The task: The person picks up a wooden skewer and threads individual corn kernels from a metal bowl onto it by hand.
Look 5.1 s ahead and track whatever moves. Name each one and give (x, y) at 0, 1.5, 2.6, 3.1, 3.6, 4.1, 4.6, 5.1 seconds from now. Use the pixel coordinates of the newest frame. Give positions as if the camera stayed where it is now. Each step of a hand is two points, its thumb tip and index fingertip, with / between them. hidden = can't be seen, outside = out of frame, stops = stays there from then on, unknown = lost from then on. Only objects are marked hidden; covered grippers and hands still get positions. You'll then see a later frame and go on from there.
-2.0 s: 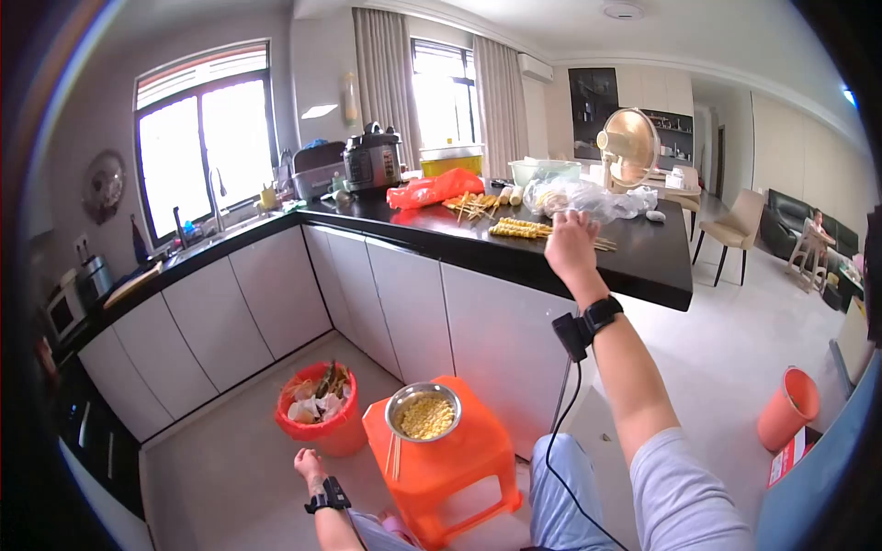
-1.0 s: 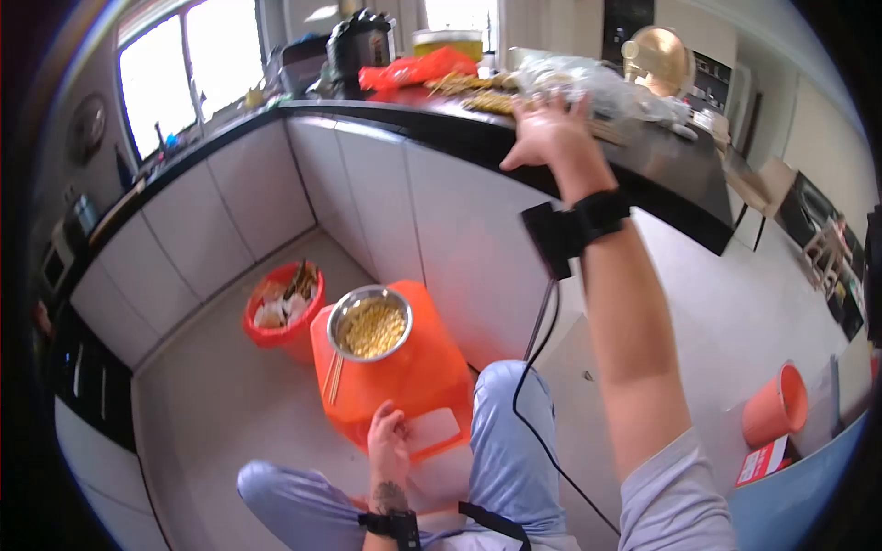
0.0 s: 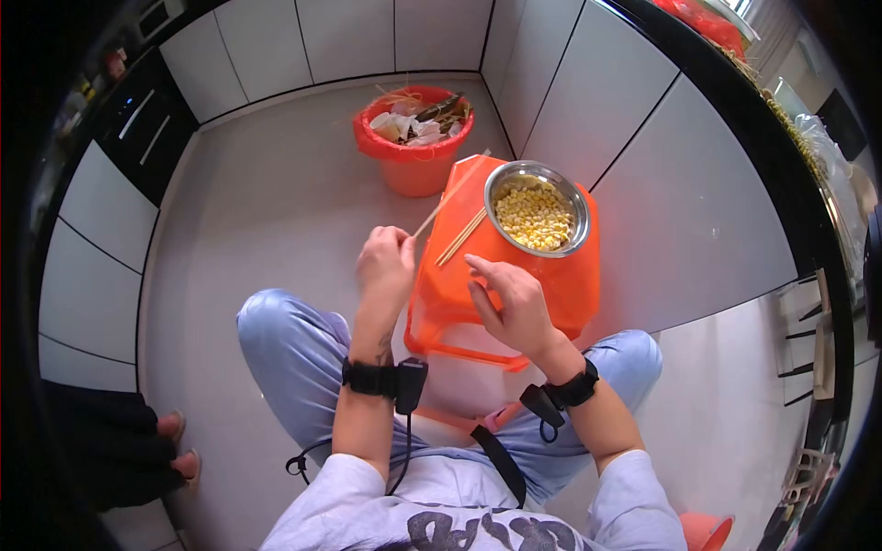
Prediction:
wooden skewer: (451, 194) (600, 208) (596, 207) (597, 210) (595, 204) stops
metal bowl of corn kernels: (536, 208) (527, 248) stops
left hand: (411, 241)/(403, 243) (482, 241)/(500, 202) (484, 249)/(494, 216) stops
right hand: (474, 288)/(472, 253) (549, 233)/(547, 236) (545, 229)/(545, 232) stops

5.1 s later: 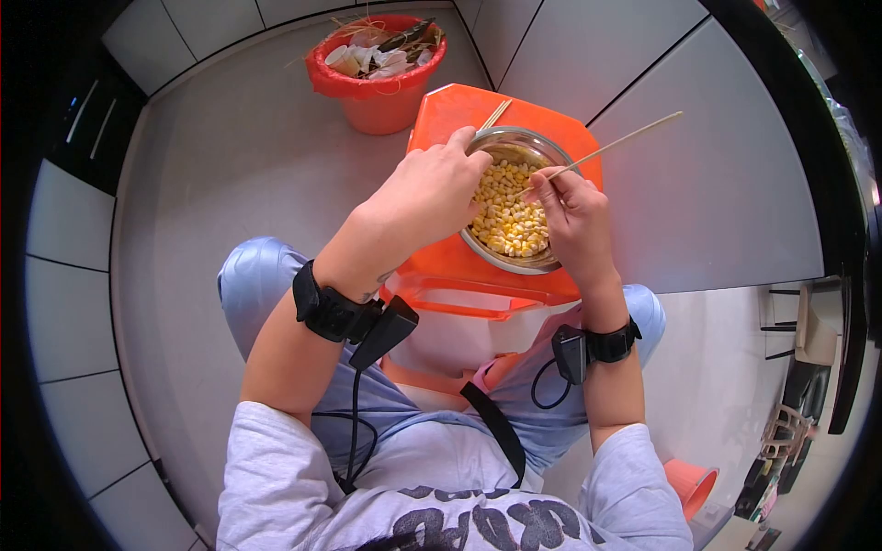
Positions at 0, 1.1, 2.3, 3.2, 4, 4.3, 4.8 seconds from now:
wooden skewer: (601, 150) (631, 173) (569, 111) (492, 158) (539, 144) (499, 146) (485, 149)
corn kernel: hidden hidden (455, 33) hidden (549, 11) (480, 17) hidden
right hand: (537, 179)/(536, 184) (608, 163)/(574, 162) (651, 194)/(636, 172) (518, 257)/(503, 260) (524, 251)/(502, 250) (512, 261)/(492, 258) (504, 261)/(485, 260)

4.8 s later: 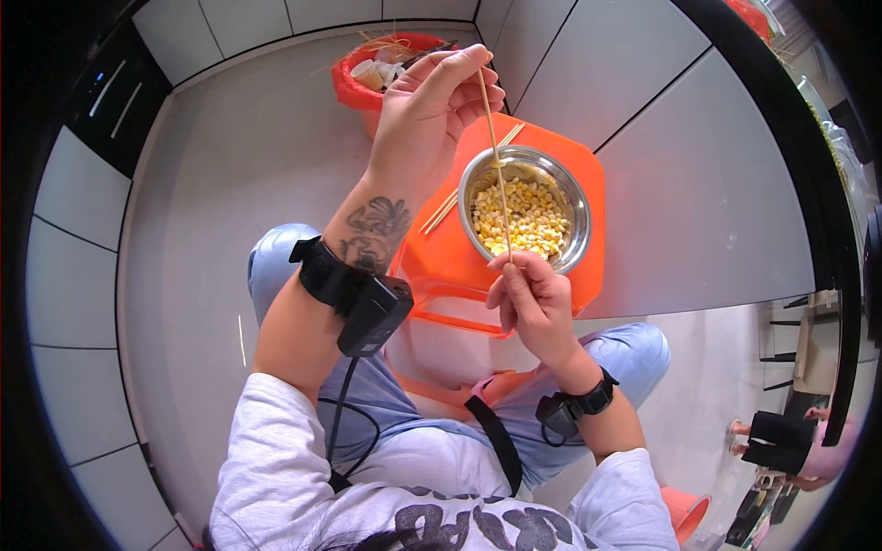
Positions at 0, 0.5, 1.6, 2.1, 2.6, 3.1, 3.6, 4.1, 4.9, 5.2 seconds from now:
wooden skewer: (498, 165) (515, 164) (618, 183) (637, 230) (648, 239) (645, 236) (647, 229) (646, 224) (634, 231) (625, 234)
corn kernel: hidden hidden (628, 140) (628, 184) (624, 230) (609, 221) (618, 210) (621, 207) (608, 202) (599, 201)
left hand: (470, 56)/(478, 58) (503, 87)/(505, 88) (508, 182)/(518, 180) (503, 192)/(507, 190) (526, 203)/(532, 196) (536, 190)/(540, 187) (541, 179)/(543, 176) (544, 165)/(542, 164) (530, 141)/(538, 144) (530, 138)/(537, 140)
right hand: (509, 269)/(491, 267) (516, 265)/(498, 263) (613, 216)/(599, 199) (635, 228)/(622, 198) (715, 255)/(689, 234) (700, 262)/(673, 244) (702, 259)/(679, 241) (702, 263)/(682, 242) (678, 284)/(662, 248) (663, 291)/(648, 254)

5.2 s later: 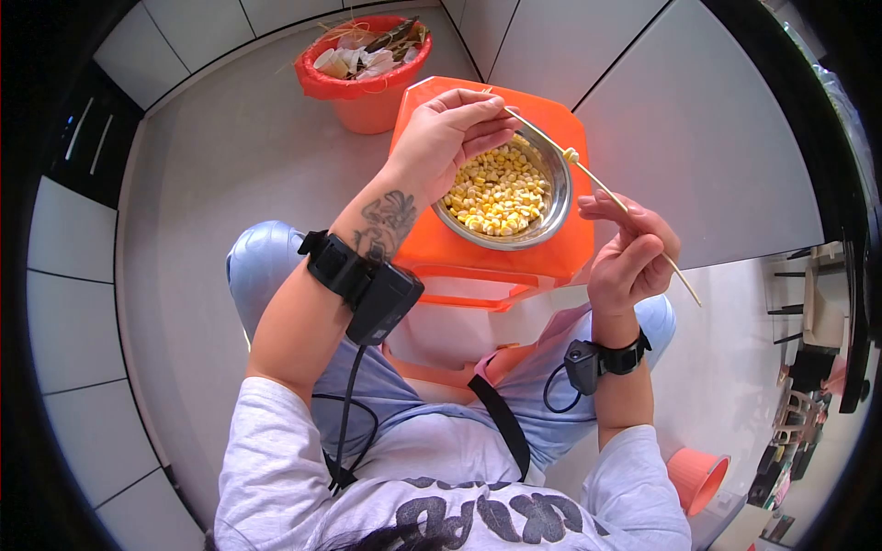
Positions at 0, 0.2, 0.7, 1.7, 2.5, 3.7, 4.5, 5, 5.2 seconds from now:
wooden skewer: (605, 189) (600, 188) (544, 157) (521, 142) (525, 145) (550, 136) (546, 137) (516, 136) (516, 136)
corn kernel: (571, 154) (565, 151) (521, 124) (510, 123) (518, 130) (543, 110) (537, 113) (510, 126) (509, 125)
corn kernel: hidden hidden (452, 43) hidden hidden (541, 103) (536, 106) (506, 119) (506, 118)
left hand: (490, 98)/(499, 100) (488, 92)/(497, 93) (432, 40)/(446, 42) (415, 30)/(433, 24) (442, 48)/(449, 30) (484, 156)/(491, 153) (481, 90)/(487, 85) (407, 40)/(428, 32) (408, 40)/(425, 30)
right hand: (655, 250)/(635, 209) (645, 248)/(628, 204) (571, 217)/(567, 193) (542, 201)/(538, 189) (546, 204)/(542, 193) (563, 185)/(552, 176) (563, 187)/(549, 177) (546, 199)/(538, 180) (546, 199)/(539, 181)

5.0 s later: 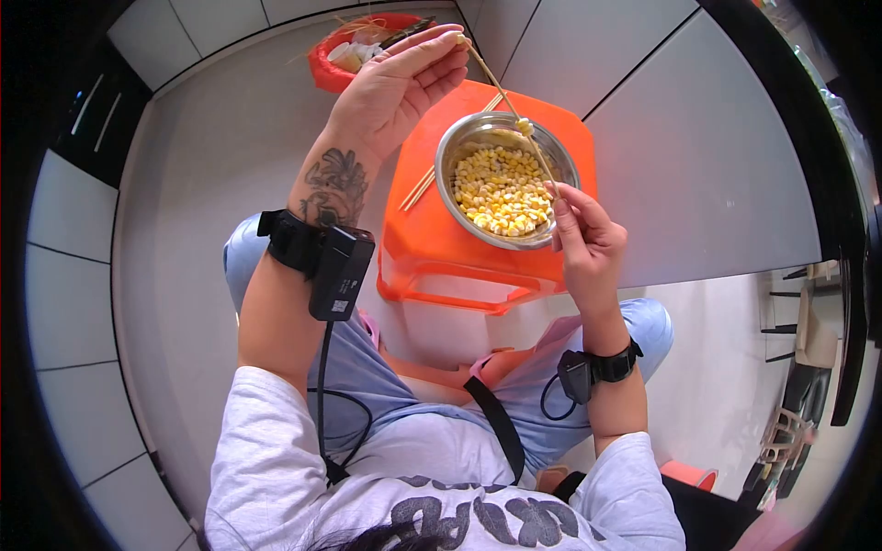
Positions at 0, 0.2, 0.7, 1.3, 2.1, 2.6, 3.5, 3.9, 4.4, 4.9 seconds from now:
wooden skewer: (532, 142) (531, 141) (532, 143) (534, 145) (531, 146) (533, 147) (533, 143) (560, 135) (557, 141) (549, 145)
corn kernel: (526, 131) (526, 130) (527, 133) (529, 134) (525, 138) (526, 137) (529, 132) (555, 118) (551, 121) (542, 127)
corn kernel: (524, 124) (523, 124) (523, 126) (525, 127) (521, 133) (522, 132) (526, 126) (552, 110) (547, 114) (538, 120)
corn kernel: (463, 41) (464, 41) (466, 44) (474, 45) (466, 52) (471, 58) (523, 120) (548, 103) (543, 107) (534, 113)
left hand: (434, 38)/(454, 32) (435, 38)/(452, 29) (440, 41)/(454, 31) (448, 43)/(459, 33) (440, 42)/(456, 40) (450, 48)/(465, 45) (513, 100)/(521, 106) (500, 119)/(504, 119) (462, 146)/(478, 138) (486, 146)/(486, 138)

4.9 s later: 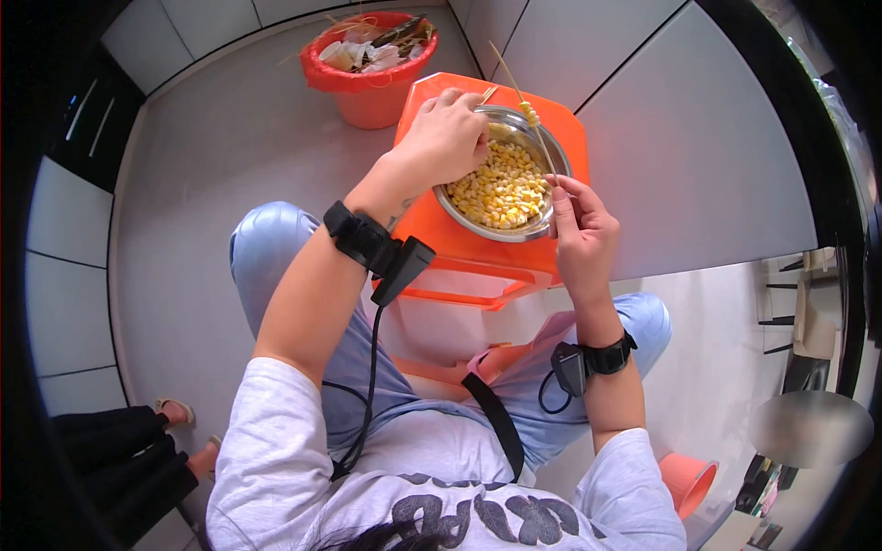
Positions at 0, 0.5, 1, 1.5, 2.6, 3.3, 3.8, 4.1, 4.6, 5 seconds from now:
wooden skewer: (540, 138) (527, 144) (528, 140) (526, 144) (552, 135) hidden hidden hidden (517, 159) (503, 163)
corn kernel: (533, 120) (520, 130) (523, 129) (521, 135) (546, 120) hidden hidden hidden hidden (500, 158)
corn kernel: (529, 113) (516, 122) (518, 123) (517, 128) (543, 113) hidden hidden hidden hidden (495, 151)
corn kernel: (525, 106) (512, 116) (514, 114) (513, 120) (540, 106) hidden hidden hidden hidden (489, 145)
corn kernel: hidden (466, 49) (470, 44) (476, 62) (537, 99) hidden hidden hidden hidden (485, 138)
left hand: (478, 141)/(478, 133) (444, 44)/(459, 41) (448, 42)/(460, 34) (445, 47)/(463, 43) (496, 119)/(500, 109) (492, 157)/(490, 147) (509, 170)/(506, 161) (502, 171)/(501, 164) (445, 85)/(458, 77) (421, 73)/(428, 62)
right hand: (556, 190)/(548, 181) (553, 203)/(546, 189) (553, 201)/(548, 188) (552, 205)/(547, 191) (564, 195)/(556, 183) (566, 199)/(557, 185) (580, 193)/(574, 173) (577, 186)/(569, 169) (548, 213)/(545, 197) (548, 221)/(545, 202)

